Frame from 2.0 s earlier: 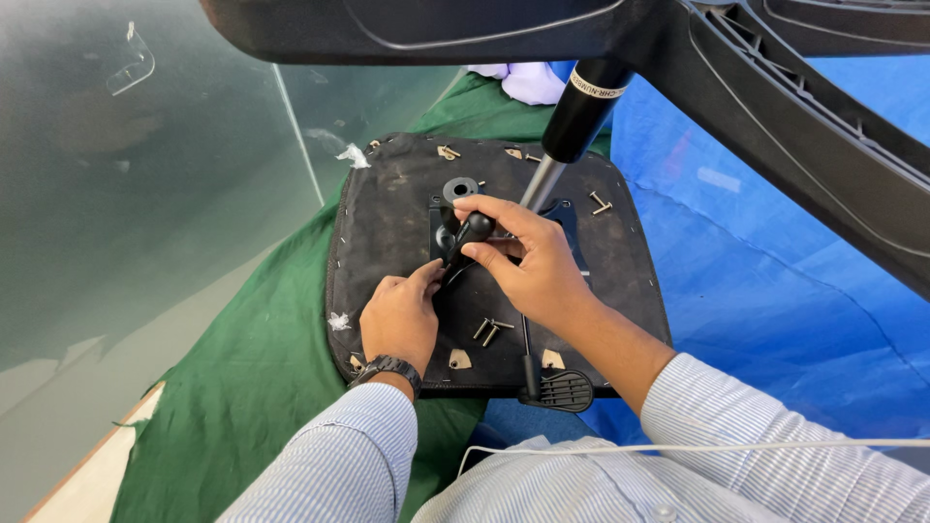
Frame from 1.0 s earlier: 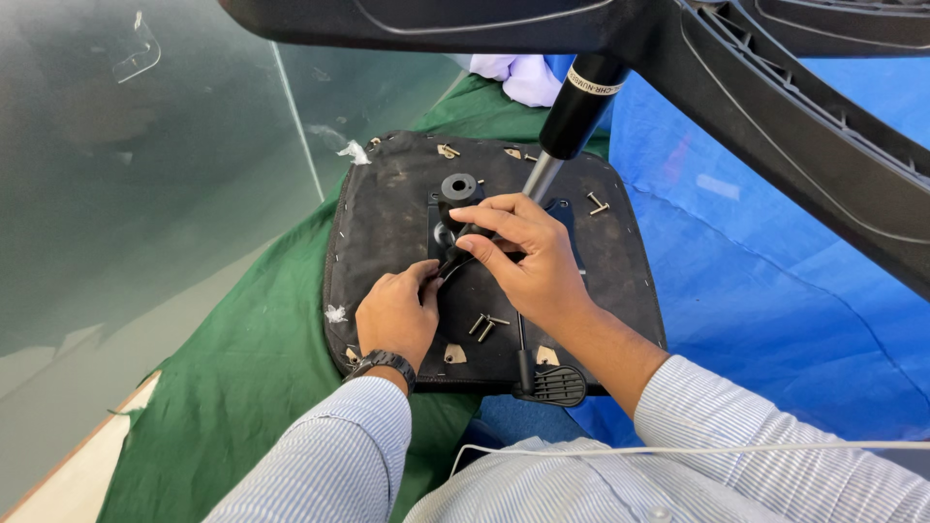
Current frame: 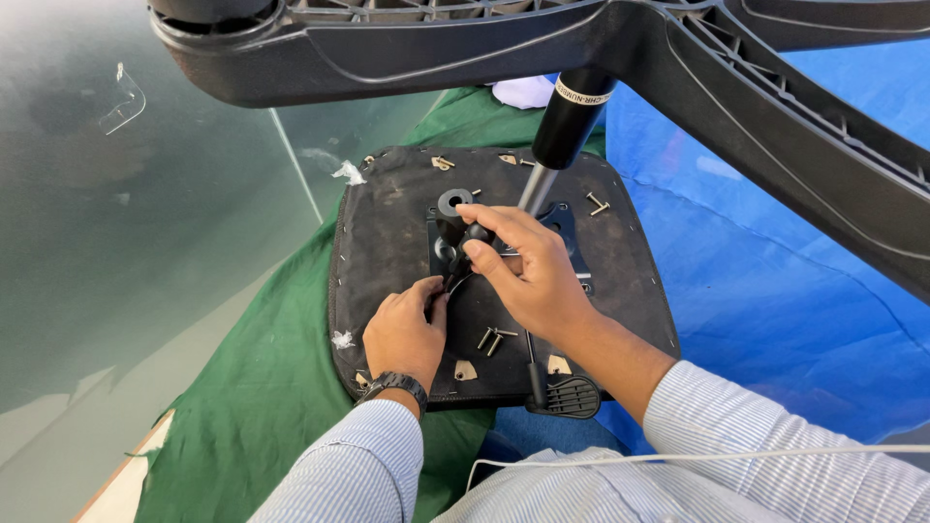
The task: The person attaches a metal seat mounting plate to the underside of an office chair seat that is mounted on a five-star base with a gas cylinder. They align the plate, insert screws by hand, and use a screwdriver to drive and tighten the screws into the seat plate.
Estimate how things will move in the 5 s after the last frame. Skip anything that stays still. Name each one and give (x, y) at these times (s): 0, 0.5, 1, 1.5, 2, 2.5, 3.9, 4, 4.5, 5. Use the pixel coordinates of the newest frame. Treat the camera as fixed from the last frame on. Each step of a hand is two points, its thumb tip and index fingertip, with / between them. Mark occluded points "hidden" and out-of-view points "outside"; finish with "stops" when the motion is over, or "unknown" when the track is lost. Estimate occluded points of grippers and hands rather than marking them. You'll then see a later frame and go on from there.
right hand: (471, 247)/(459, 209) (488, 244)/(483, 200) (480, 251)/(464, 217) (463, 264)/(449, 231) (457, 267)/(448, 238) (449, 274)/(439, 240) (455, 273)/(445, 238) (458, 260)/(448, 223) (468, 261)/(458, 222) (476, 250)/(460, 224)

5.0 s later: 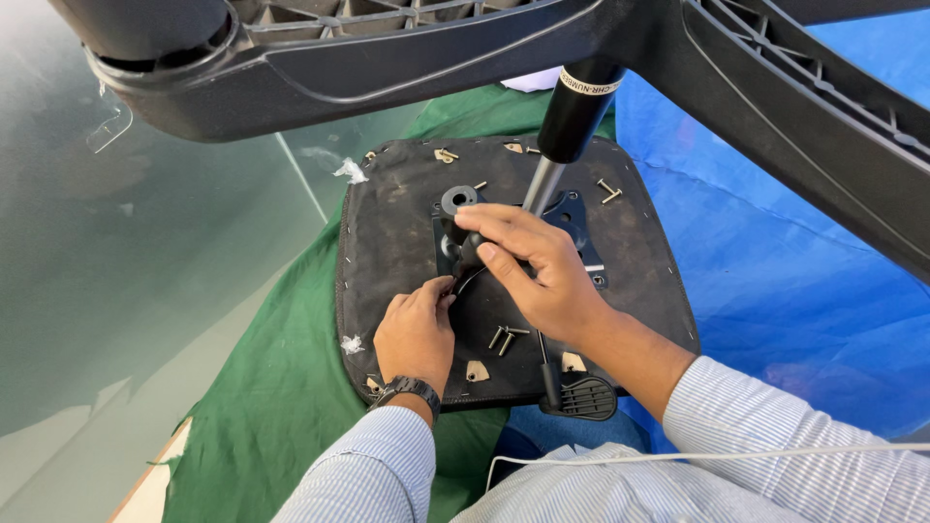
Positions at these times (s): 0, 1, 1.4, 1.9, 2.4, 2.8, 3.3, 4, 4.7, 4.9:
right hand: (483, 251)/(464, 224) (465, 261)/(454, 229) (473, 261)/(453, 231) (474, 264)/(454, 234) (479, 263)/(458, 231) (470, 265)/(465, 230) (481, 261)/(461, 231) (480, 258)/(469, 226) (472, 269)/(466, 241) (480, 263)/(469, 228)

